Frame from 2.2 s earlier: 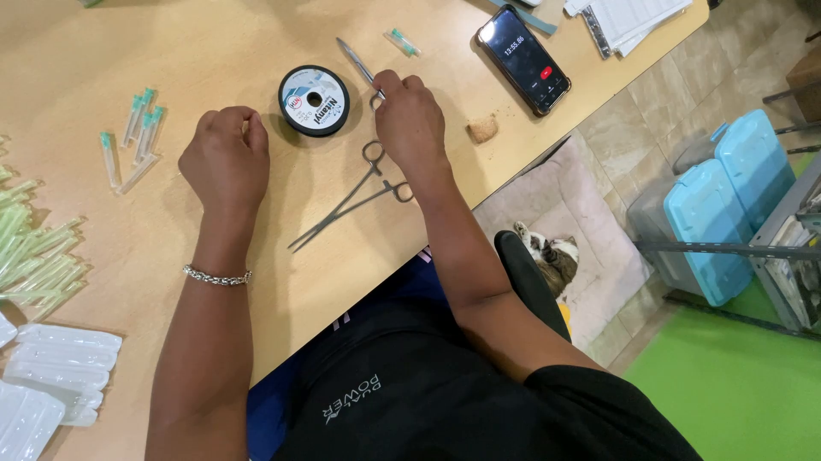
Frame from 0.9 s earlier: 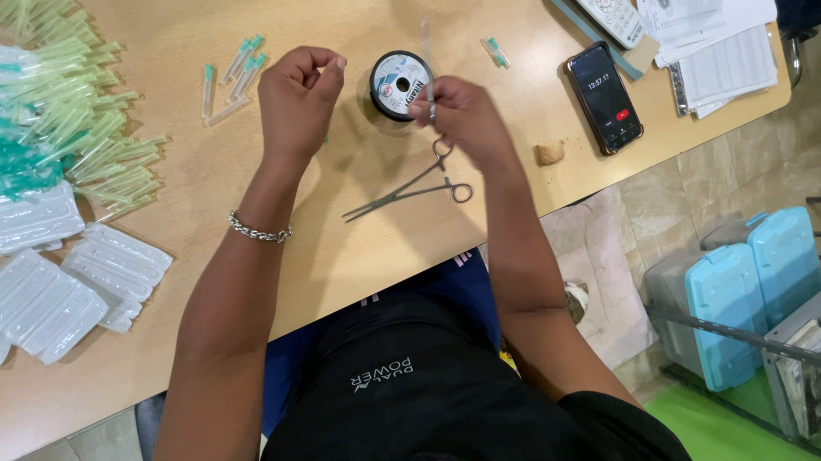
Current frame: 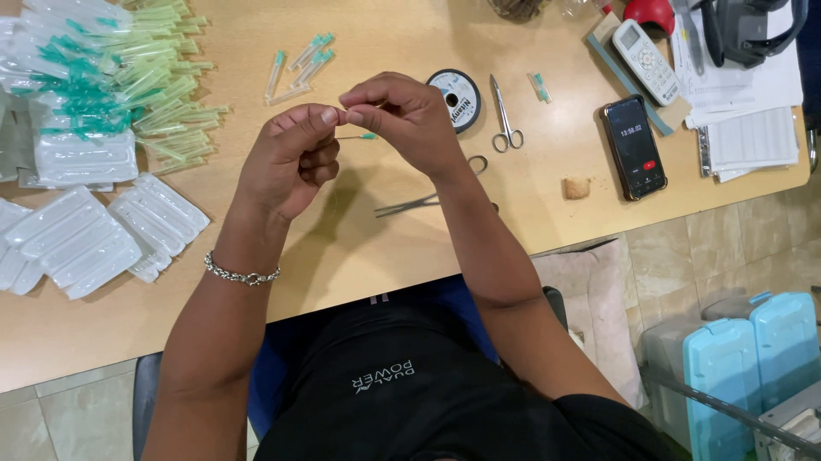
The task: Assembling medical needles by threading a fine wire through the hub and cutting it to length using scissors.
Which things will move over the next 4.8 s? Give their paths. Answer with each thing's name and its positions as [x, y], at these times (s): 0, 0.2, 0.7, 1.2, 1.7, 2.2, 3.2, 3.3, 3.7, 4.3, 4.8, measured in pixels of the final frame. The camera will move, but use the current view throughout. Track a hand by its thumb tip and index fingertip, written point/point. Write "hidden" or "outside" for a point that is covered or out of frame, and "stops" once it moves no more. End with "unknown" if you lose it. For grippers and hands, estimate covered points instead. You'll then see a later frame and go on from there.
needle with green hub: [362, 137] [354, 137] [347, 135] [341, 134] [366, 135] [350, 113] [227, 62] [212, 55] [293, 83] [290, 90] [299, 92]
left hand: [333, 114]/[337, 123] [327, 111]/[324, 123] [350, 119]/[332, 99] [341, 116]/[339, 122] [356, 126]/[350, 126] [340, 112]/[347, 124] [150, 49]/[128, 53] [225, 63]/[200, 51] [304, 89]/[291, 71] [299, 92]/[287, 75] [308, 96]/[296, 79]
right hand: [347, 113]/[346, 102] [337, 110]/[334, 109] [353, 121]/[354, 117] [345, 125]/[351, 126] [433, 75]/[435, 77] [469, 45]/[467, 49] [447, 49]/[449, 48] [385, 88]/[386, 83] [357, 117]/[356, 117] [354, 119]/[354, 122] [357, 123]/[355, 126]

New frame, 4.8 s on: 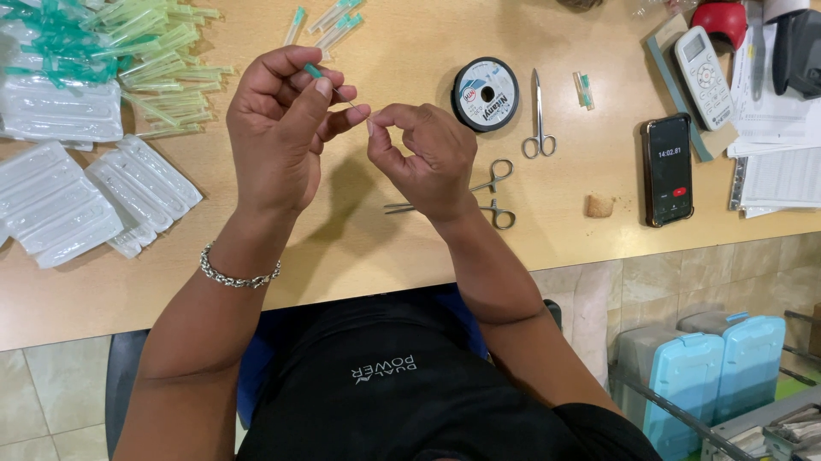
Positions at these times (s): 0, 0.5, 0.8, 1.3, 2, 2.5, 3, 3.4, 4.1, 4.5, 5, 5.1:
needle with green hub: [318, 76] [314, 74] [316, 76] [300, 68] [315, 76] [293, 67] [296, 66] [310, 73] [388, 130] [378, 124] [371, 115] [377, 119]
left hand: [329, 81]/[316, 58] [322, 77]/[309, 57] [324, 80]/[311, 59] [309, 71]/[296, 50] [324, 81]/[311, 60] [301, 68]/[287, 44] [304, 71]/[269, 22] [319, 78]/[285, 29] [386, 139]/[363, 69] [379, 126]/[371, 110] [374, 120]/[366, 101] [380, 122]/[375, 108]
right hand: [381, 117]/[379, 123] [362, 120]/[370, 108] [363, 120]/[375, 99] [352, 134]/[377, 85] [363, 129]/[384, 89] [373, 120]/[384, 93] [373, 121]/[387, 93] [372, 121]/[383, 95] [387, 109]/[382, 116] [525, 37]/[518, 41] [432, 73]/[425, 56] [382, 107]/[372, 89]

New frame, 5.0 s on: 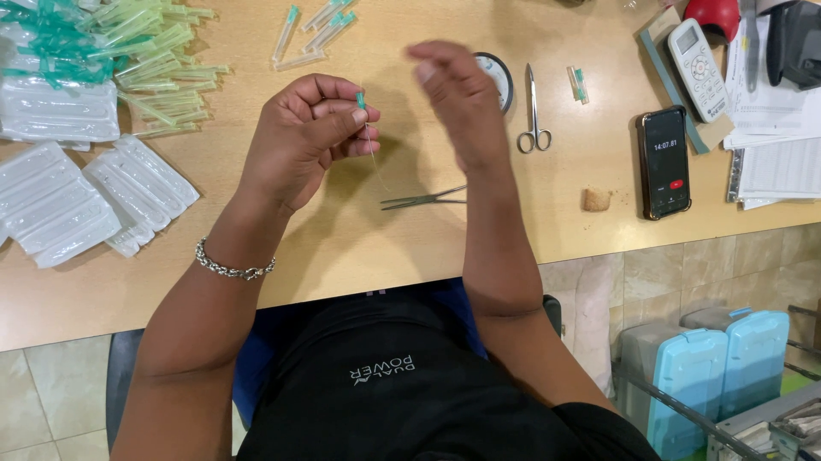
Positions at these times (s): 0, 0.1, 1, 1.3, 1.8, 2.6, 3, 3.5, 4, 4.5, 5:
long steel forceps: [439, 197] [439, 197] [439, 197] [439, 197] [439, 197] [439, 197] [439, 197] [439, 197] [439, 197] [439, 197] [455, 201]
needle with green hub: [363, 110] [369, 115] [371, 122] [373, 120] [370, 117] [375, 125] [380, 127] [380, 127] [379, 126] [360, 116] [348, 100]
left hand: [366, 116]/[358, 97] [373, 117]/[367, 103] [374, 119]/[369, 107] [376, 123]/[369, 108] [373, 121]/[366, 105] [378, 123]/[373, 109] [384, 130]/[377, 115] [386, 129]/[376, 115] [383, 129]/[376, 117] [364, 122]/[352, 105] [343, 103]/[326, 90]
right hand: [423, 68]/[415, 51] [374, 102]/[364, 85] [371, 101]/[366, 89] [397, 76]/[394, 77] [399, 68]/[400, 63] [371, 97]/[375, 94] [371, 94]/[377, 99] [373, 92]/[378, 95] [374, 89]/[379, 94] [444, 107]/[440, 88] [509, 216]/[486, 178]

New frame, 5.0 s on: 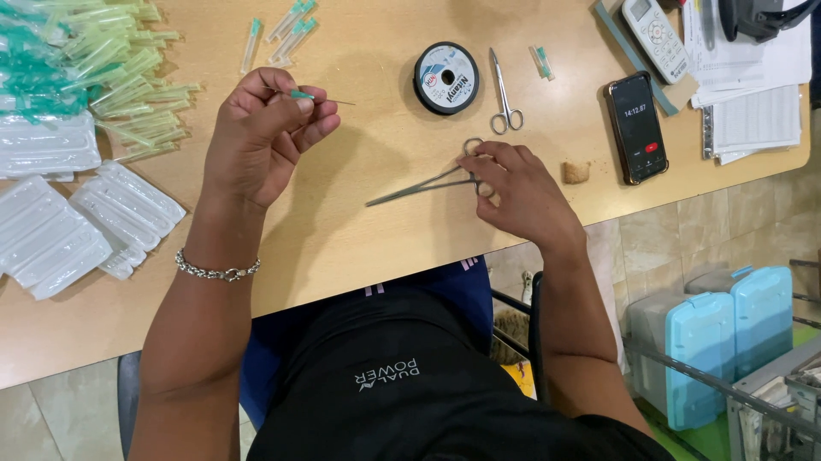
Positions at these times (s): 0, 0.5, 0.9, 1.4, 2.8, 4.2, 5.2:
long steel forceps: [431, 184] [434, 185] [428, 178] [344, 173] [346, 157] stops
needle with green hub: [313, 97] [295, 89] [287, 83] [282, 80] [314, 79] stops
left hand: [308, 101]/[291, 90] [291, 90]/[271, 82] [285, 89]/[261, 81] [281, 88]/[255, 83] [298, 86]/[305, 85] [303, 89]/[310, 94] [303, 88]/[310, 93]
right hand: [488, 195]/[460, 161] [488, 200]/[471, 165] [457, 211]/[460, 179] [353, 256]/[352, 225] [339, 230]/[359, 218] stops

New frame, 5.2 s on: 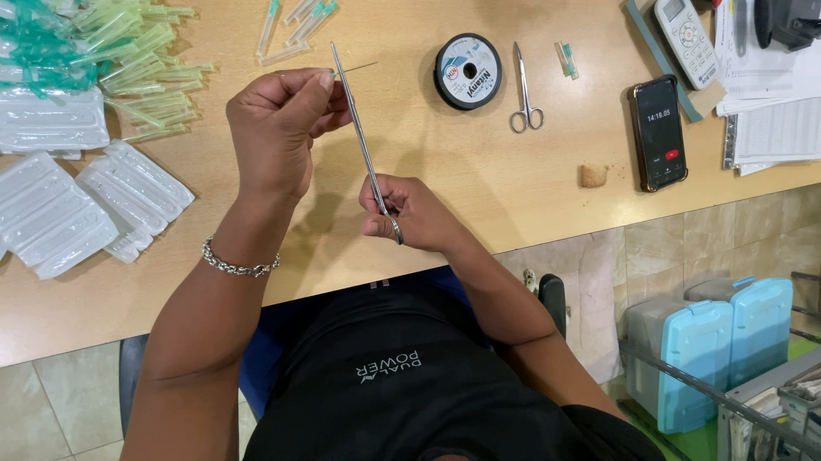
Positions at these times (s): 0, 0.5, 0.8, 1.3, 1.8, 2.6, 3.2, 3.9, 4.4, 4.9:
long steel forceps: [366, 151] [366, 152] [365, 152] [366, 153] [359, 154] [367, 160] [397, 175] [390, 173] stops
needle with green hub: [343, 72] [344, 73] [343, 73] [342, 75] [337, 75] [349, 85] [304, 45] [382, 116] hidden hidden
left hand: [328, 77]/[335, 83] [329, 80]/[336, 84] [328, 79]/[333, 86] [329, 82]/[336, 88] [326, 79]/[326, 90] [334, 86]/[340, 90] [284, 51]/[296, 56] [374, 119]/[378, 120] [162, 33]/[171, 36] unknown
right hand: [358, 227]/[380, 217] [358, 227]/[380, 217] [357, 225]/[381, 217] [362, 227]/[383, 221] [350, 231]/[377, 226] [372, 243]/[374, 226] [456, 200]/[429, 168] [385, 118]/[388, 109] outside/[578, 1] outside/[575, 1]

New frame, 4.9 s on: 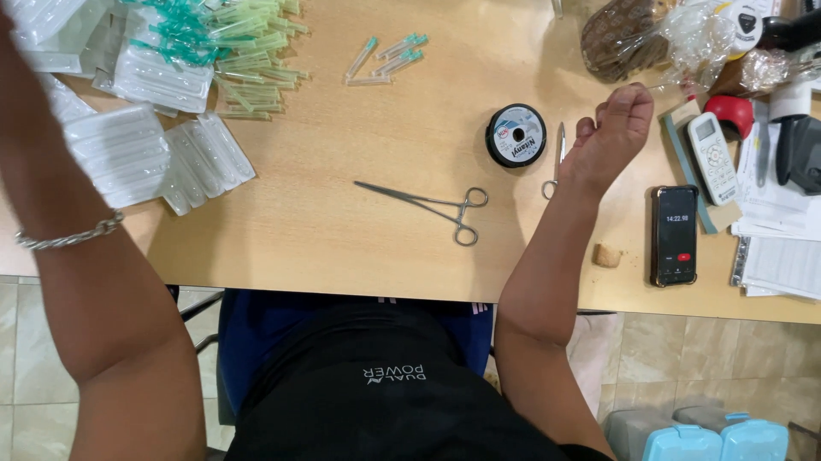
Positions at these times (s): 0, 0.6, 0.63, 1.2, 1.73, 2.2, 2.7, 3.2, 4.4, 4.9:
needle with green hub: hidden hidden hidden hidden [405, 103] [416, 116] stops
right hand: [621, 88]/[621, 98] [434, 118]/[444, 124] [433, 119]/[442, 126] [430, 128]/[438, 125] [422, 97]/[405, 95] [422, 104]/[416, 110] [421, 107]/[419, 114] [422, 107]/[417, 108] [423, 106]/[422, 112] [423, 102]/[424, 110]

